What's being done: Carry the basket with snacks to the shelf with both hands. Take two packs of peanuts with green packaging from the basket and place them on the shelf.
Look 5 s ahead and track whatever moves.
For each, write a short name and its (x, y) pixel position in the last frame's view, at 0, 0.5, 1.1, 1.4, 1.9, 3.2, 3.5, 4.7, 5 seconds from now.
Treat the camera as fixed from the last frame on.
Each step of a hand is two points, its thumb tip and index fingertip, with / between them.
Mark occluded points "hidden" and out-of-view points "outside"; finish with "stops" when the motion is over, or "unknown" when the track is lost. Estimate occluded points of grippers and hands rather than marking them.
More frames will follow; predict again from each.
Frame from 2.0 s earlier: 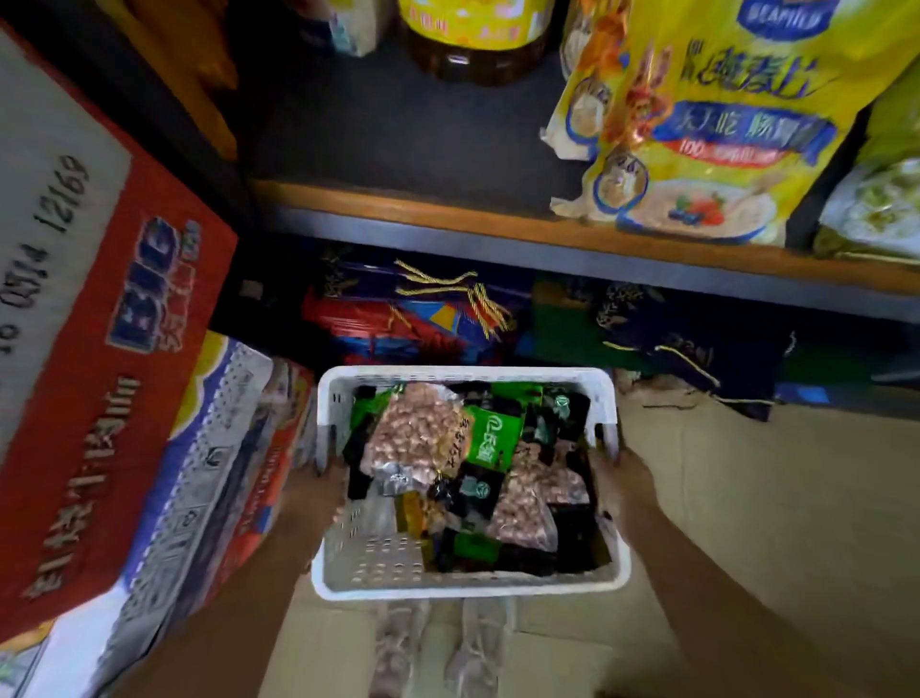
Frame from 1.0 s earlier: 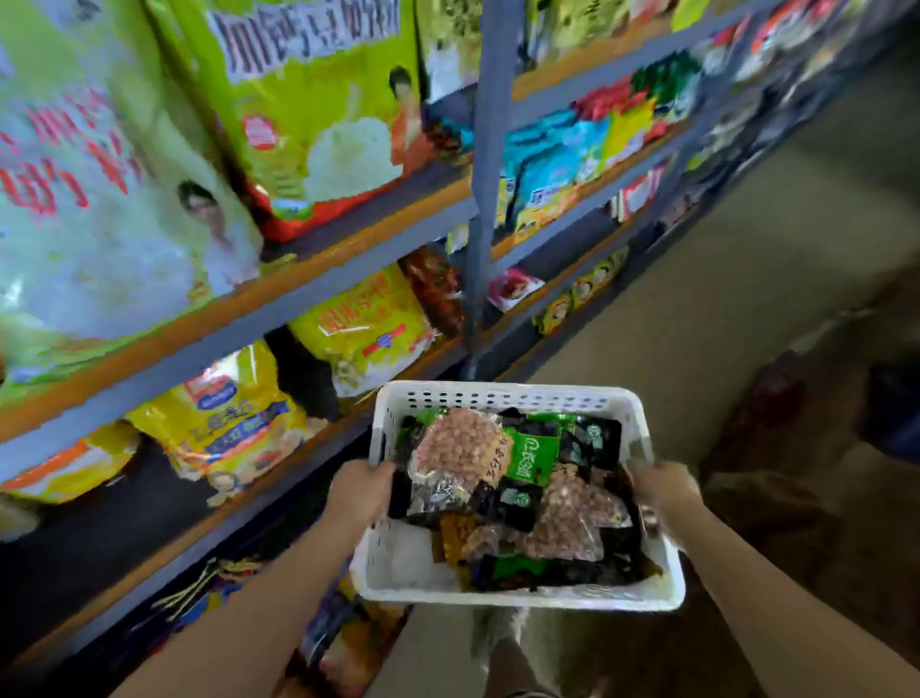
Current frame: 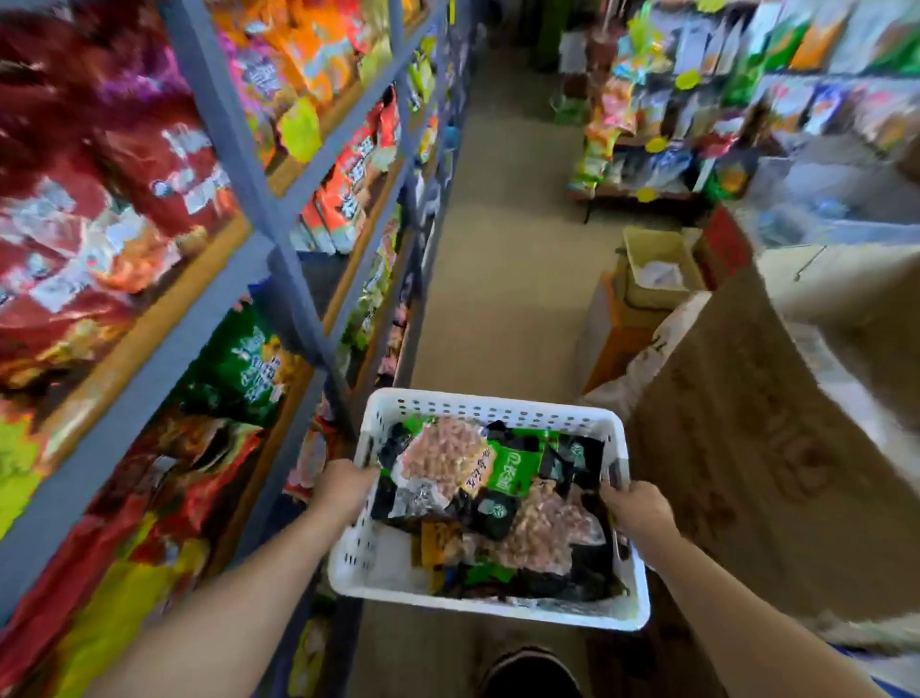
white plastic basket: (492, 507) (527, 276) (553, 162) (590, 140) (648, 116) (783, 188) (762, 238) (765, 228) (765, 228)
green and black peanut pack: (463, 471) (463, 471) (463, 471) (463, 471) (463, 471) (463, 471) (463, 471) (759, 231) (791, 169)
green and black peanut pack: (539, 525) (539, 525) (539, 525) (539, 525) (539, 525) (539, 525) (539, 525) (771, 246) (824, 181)
left hand: (378, 467)/(375, 486) (451, 274)/(451, 281) (510, 152)/(506, 157) (552, 129)/(548, 130) (621, 105)/(617, 107) (759, 180)/(755, 179) (740, 228)/(740, 225) (759, 228)/(756, 226) (791, 165)/(785, 164)
right hand: (600, 485)/(613, 512) (594, 269)/(598, 278) (604, 171)/(603, 173) (636, 156)/(635, 154) (685, 131)/(682, 133) (807, 210)/(802, 210) (780, 262)/(777, 263) (773, 244)/(778, 250) (828, 177)/(833, 184)

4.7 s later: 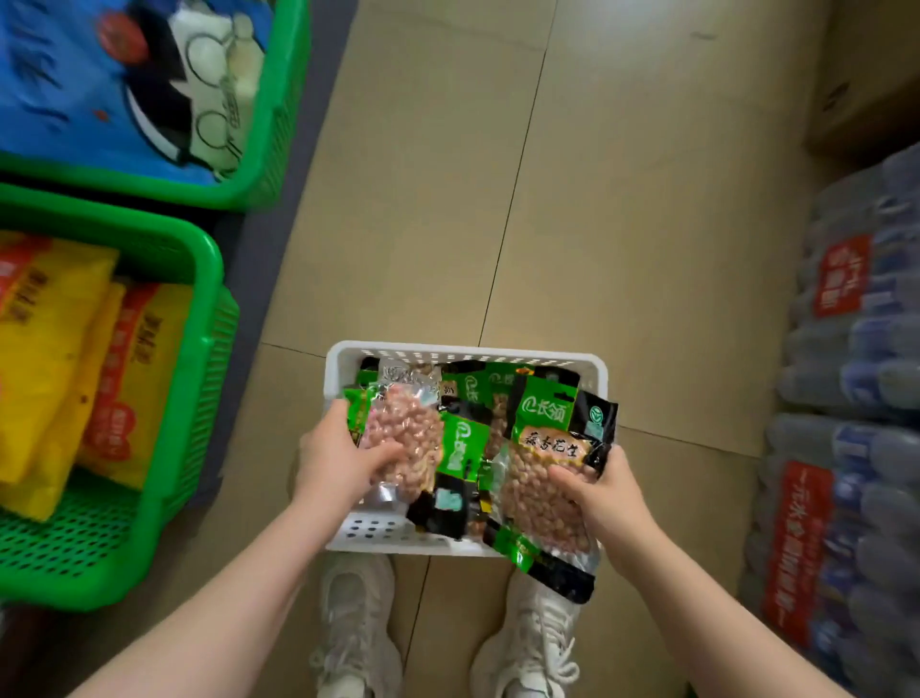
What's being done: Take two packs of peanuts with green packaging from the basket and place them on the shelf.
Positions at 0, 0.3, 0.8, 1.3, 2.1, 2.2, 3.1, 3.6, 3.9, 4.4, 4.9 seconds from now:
green and black peanut pack: (417, 443) (193, 504) hidden hidden hidden hidden hidden hidden hidden hidden hidden
green and black peanut pack: (551, 482) (827, 563) hidden hidden hidden hidden hidden hidden hidden hidden hidden
left hand: (404, 442)/(368, 419) (38, 561)/outside unknown
right hand: (545, 467)/(573, 455) (770, 470)/(787, 390) unknown

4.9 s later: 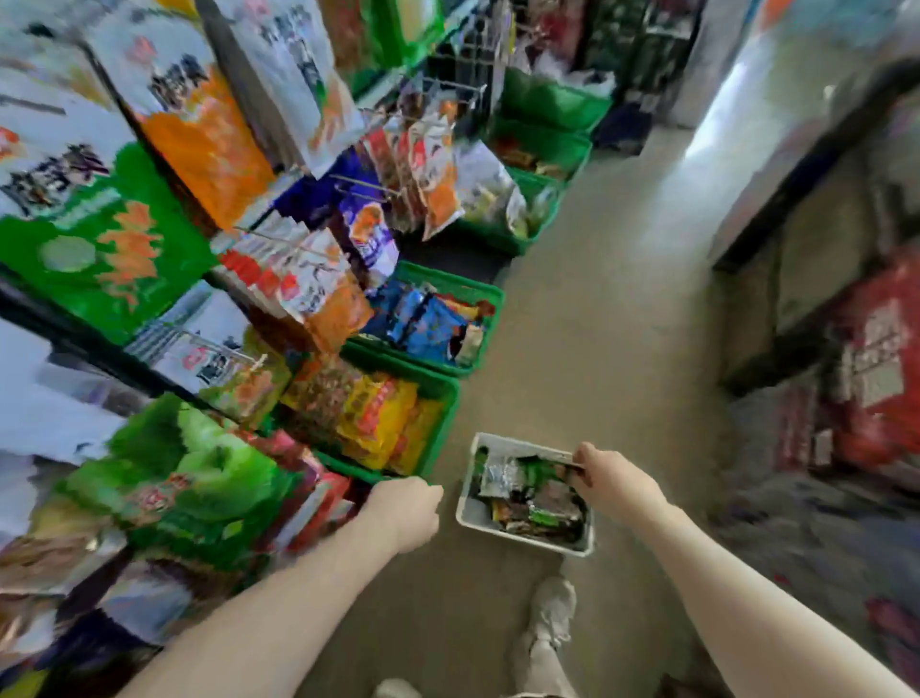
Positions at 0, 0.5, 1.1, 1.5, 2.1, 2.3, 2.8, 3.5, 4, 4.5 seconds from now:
green and black peanut pack: (506, 476) (506, 476) (506, 476) (507, 476) (513, 460) (508, 458) (516, 366) hidden outside outside
green and black peanut pack: (553, 501) (553, 501) (557, 495) (551, 501) (534, 497) (537, 494) (609, 390) outside hidden outside
left hand: (437, 505)/(426, 498) (509, 483)/(507, 475) (502, 495)/(512, 457) (483, 492)/(505, 468) (500, 462)/(505, 451) (500, 469)/(496, 463) (508, 386)/(489, 379) unknown
right hand: (568, 470)/(576, 460) (592, 489)/(595, 492) (556, 482)/(581, 487) (548, 486)/(568, 495) (536, 481)/(531, 490) (533, 480)/(543, 481) (603, 378)/(616, 369) outside unknown

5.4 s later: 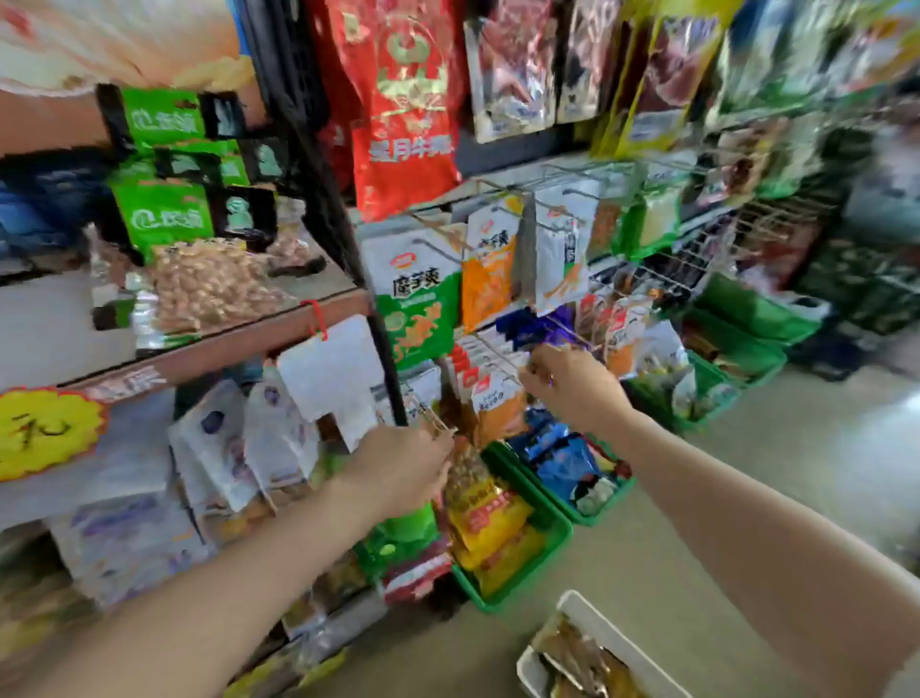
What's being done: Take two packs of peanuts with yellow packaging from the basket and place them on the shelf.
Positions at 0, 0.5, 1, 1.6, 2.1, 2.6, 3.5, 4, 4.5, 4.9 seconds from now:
yellow-orange peanut pack: (572, 651) (572, 651) (572, 651) (590, 673) (568, 679) (601, 658) (248, 441) outside outside outside
yellow-orange peanut pack: hidden hidden outside outside (626, 688) (667, 650) (455, 345) outside outside outside
left hand: (448, 460)/(436, 449) (608, 642)/(598, 641) (569, 670)/(572, 663) (584, 672)/(597, 638) (568, 679)/(571, 643) (574, 636)/(589, 618) (210, 503)/(95, 478) outside outside outside
right hand: (519, 369)/(531, 371) (721, 661)/(724, 667) outside outside (618, 677)/(619, 689) (674, 657)/(670, 650) (481, 277)/(480, 316) (73, 39)/(42, 63) (19, 191)/(35, 193) (56, 253)/(63, 278)

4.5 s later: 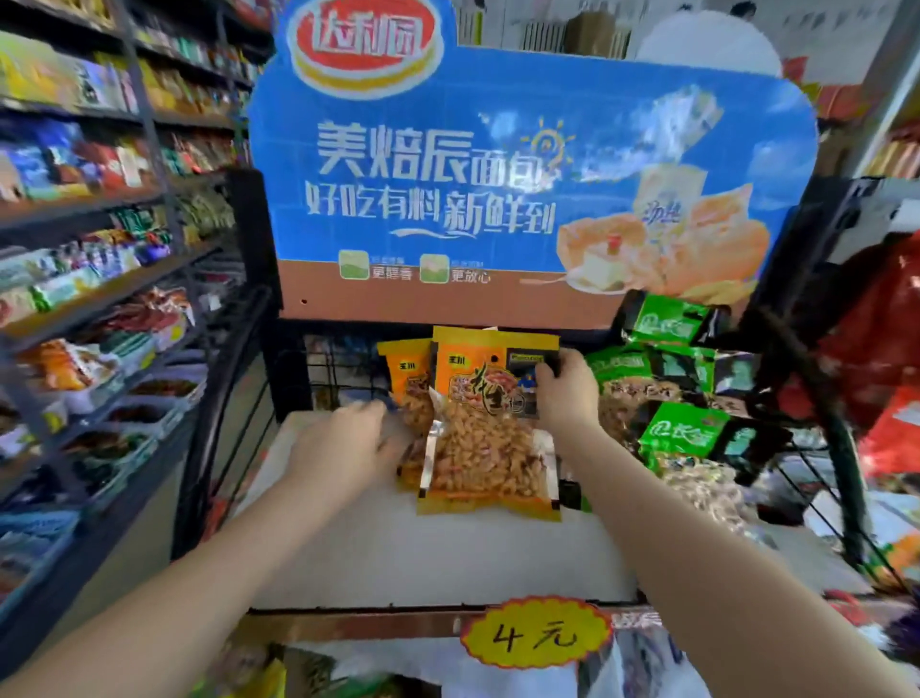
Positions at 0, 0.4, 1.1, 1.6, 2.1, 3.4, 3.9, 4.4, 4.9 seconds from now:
yellow-orange peanut pack: (492, 423) (518, 495) stops
left hand: (394, 428)/(381, 421) (617, 569)/(575, 577) outside outside outside outside outside outside outside
right hand: (542, 359)/(540, 357) (675, 488)/(660, 508) outside outside outside outside outside outside outside

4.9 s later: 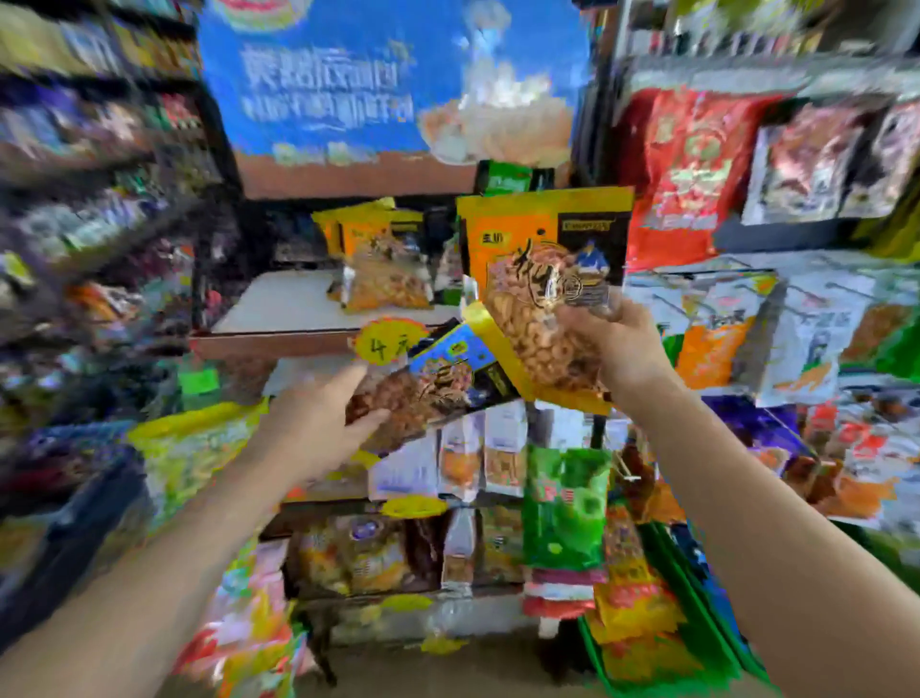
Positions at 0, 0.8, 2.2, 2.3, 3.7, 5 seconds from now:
blue and yellow peanut pack: (436, 383) (278, 244) hidden hidden hidden hidden
yellow-orange peanut pack: (546, 295) (385, 238) hidden hidden hidden hidden
left hand: (386, 407)/(364, 372) (283, 263)/(249, 243) outside outside outside outside
right hand: (553, 316)/(559, 310) (399, 214)/(415, 219) outside outside outside outside

